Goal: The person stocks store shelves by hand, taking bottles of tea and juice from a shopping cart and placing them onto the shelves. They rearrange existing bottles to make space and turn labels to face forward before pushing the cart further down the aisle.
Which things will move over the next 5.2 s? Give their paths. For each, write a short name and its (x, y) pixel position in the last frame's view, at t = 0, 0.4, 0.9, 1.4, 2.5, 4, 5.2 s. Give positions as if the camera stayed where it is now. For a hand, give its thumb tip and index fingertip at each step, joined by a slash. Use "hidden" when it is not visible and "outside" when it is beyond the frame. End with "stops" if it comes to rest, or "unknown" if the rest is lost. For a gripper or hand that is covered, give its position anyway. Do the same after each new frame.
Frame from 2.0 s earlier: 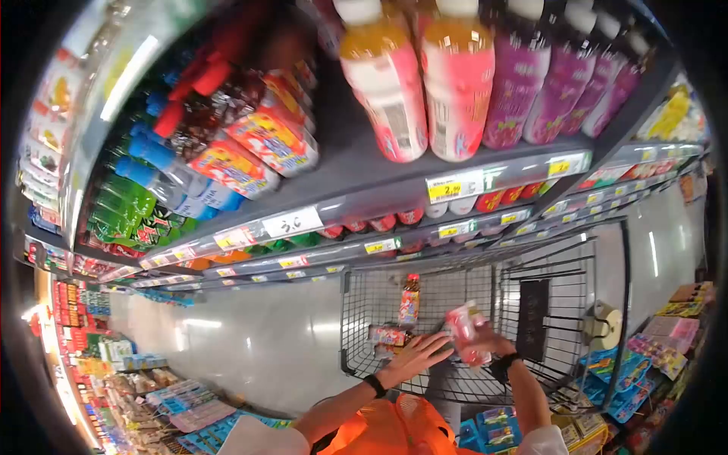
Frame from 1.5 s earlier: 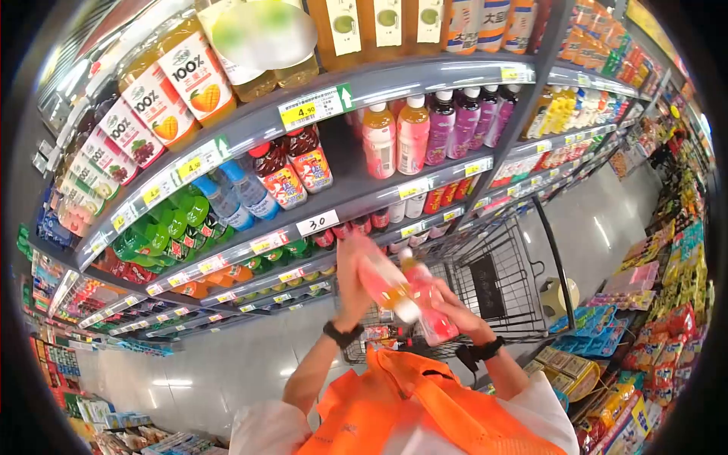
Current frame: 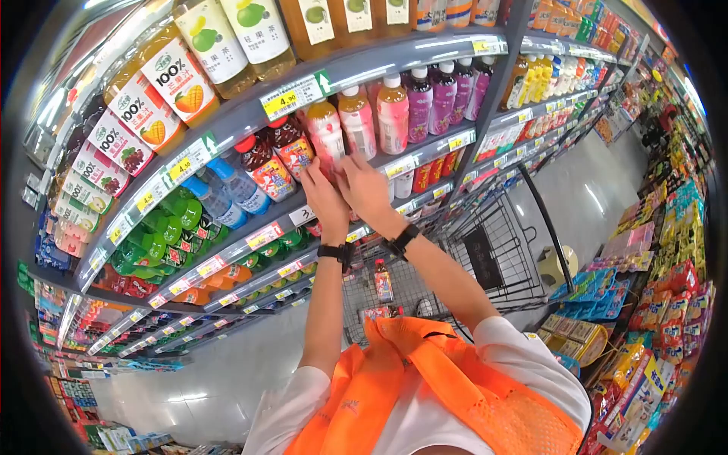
pink-label peach drink bottle: (326, 136) (323, 128) (325, 122) (334, 129) (315, 336) (329, 321) (334, 140)
left hand: (336, 172)/(318, 160) (348, 186)/(327, 165) (338, 185)/(331, 157) (334, 112)/(310, 84) (331, 336)/(322, 327) (337, 326)/(328, 318) (347, 145)/(314, 115)
right hand: (341, 177)/(342, 166) (326, 164)/(326, 156) (324, 157)/(332, 145) (346, 167)/(353, 134) (297, 108)/(296, 95) (301, 108)/(295, 88) (327, 162)/(343, 140)

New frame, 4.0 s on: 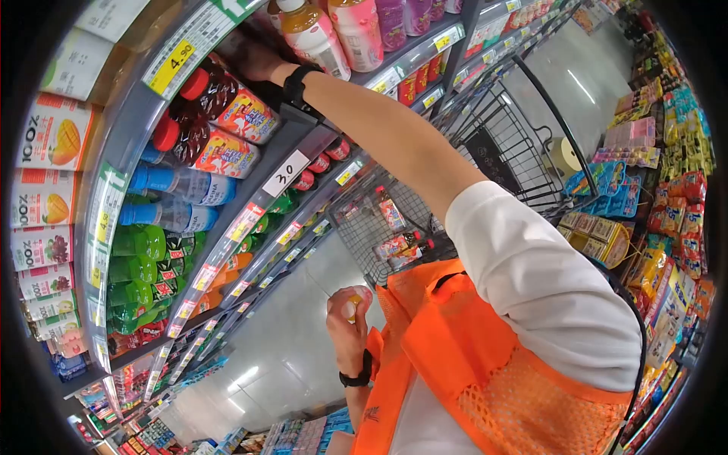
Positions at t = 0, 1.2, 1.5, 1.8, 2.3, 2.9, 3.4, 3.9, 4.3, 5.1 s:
pink-label peach drink bottle: (353, 305) (280, 81) (268, 75) (251, 69) (251, 62) (246, 62) (246, 62) (246, 62) (246, 62) hidden
red-capped iced tea bottle: (390, 210) (390, 210) (390, 210) (390, 210) (390, 210) (390, 210) (390, 210) (385, 204) (407, 189) (260, 74)
red-capped iced tea bottle: (396, 245) (396, 245) (396, 245) (396, 245) (396, 245) (396, 245) (396, 245) (399, 245) (405, 245) (355, 287)
left hand: (362, 300)/(349, 295) (301, 81)/(233, 59) (293, 126)/(253, 84) (296, 122)/(274, 94) (301, 143)/(279, 119) (307, 153)/(300, 137) (402, 254)/(395, 241) (396, 243)/(393, 238) (398, 255)/(392, 243) (362, 294)/(348, 282)
right hand: (234, 58)/(218, 38) (284, 110)/(295, 74) (273, 93)/(298, 78) (286, 95)/(294, 83) (272, 88)/(268, 66) (326, 89)/(310, 76) (405, 196)/(399, 185) (392, 219)/(390, 201) (416, 199)/(403, 168) (277, 108)/(282, 84)

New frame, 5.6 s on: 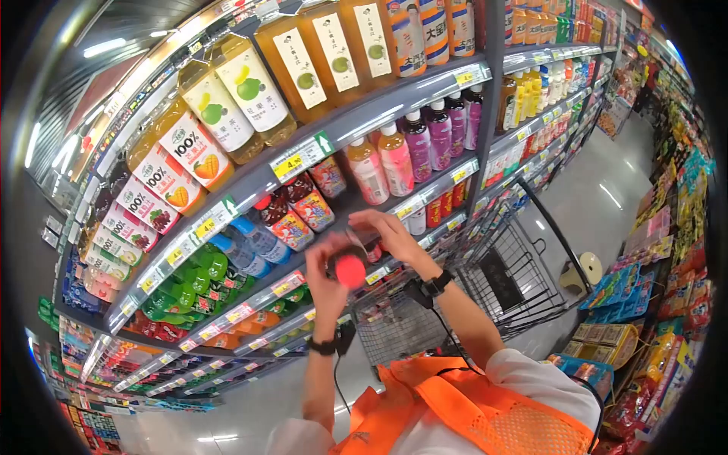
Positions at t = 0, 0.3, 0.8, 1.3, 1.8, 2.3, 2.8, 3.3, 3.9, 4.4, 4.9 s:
red-capped iced tea bottle: (346, 265) (342, 193) (336, 177) (340, 178) (344, 179) (344, 179) hidden hidden hidden hidden hidden
red-capped iced tea bottle: hidden hidden hidden (416, 351) (411, 353) (362, 238) (345, 190) stops
metal wire shopping cart: (461, 296) (461, 296) (461, 296) (461, 296) (461, 296) (461, 296) (461, 296) (461, 296) (463, 306) (472, 304) (476, 305)
left hand: (354, 265)/(333, 249) (353, 204)/(327, 190) (353, 225)/(341, 203) (401, 359)/(401, 349) (399, 362)/(398, 349) (371, 252)/(352, 237) (357, 220)/(341, 220) (364, 277)/(363, 269) (393, 379)/(395, 377) (415, 373)/(401, 374) (430, 380)/(414, 384)
right hand: (364, 223)/(354, 214) (364, 232)/(364, 196) (352, 217)/(344, 195) (428, 348)/(426, 337) (424, 358)/(430, 349) (362, 253)/(362, 220) (365, 231)/(371, 195) (470, 309)/(469, 293) (497, 346)/(493, 339) (507, 351)/(501, 342) (515, 347)/(510, 342)

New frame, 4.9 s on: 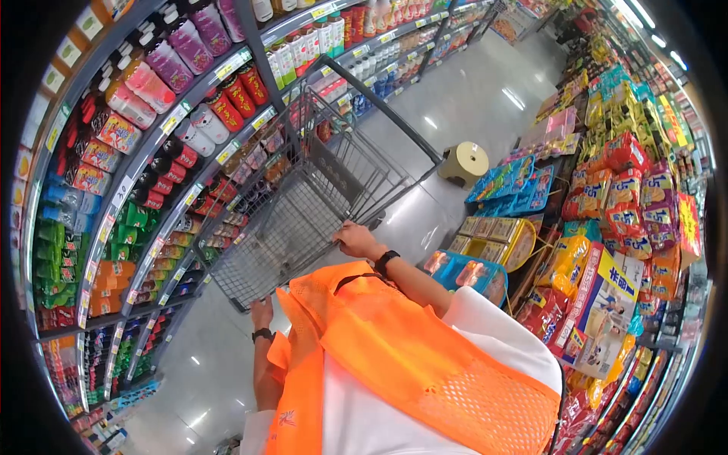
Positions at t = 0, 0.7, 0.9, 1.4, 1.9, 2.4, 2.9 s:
metal wire shopping cart: (307, 205) (320, 204) (330, 193) (371, 154) (411, 119) (448, 87) (469, 70)
left hand: (269, 294)/(259, 301) (255, 297)/(246, 296) (267, 290)/(262, 285) (306, 245)/(301, 244) (349, 171)/(342, 171) (405, 117)/(395, 118) (444, 79)/(435, 84)
right hand: (344, 247)/(337, 241) (359, 236)/(357, 233) (377, 220)/(375, 216) (419, 170)/(418, 168) (446, 140)/(446, 134) (449, 116)/(460, 107) (451, 94)/(455, 92)

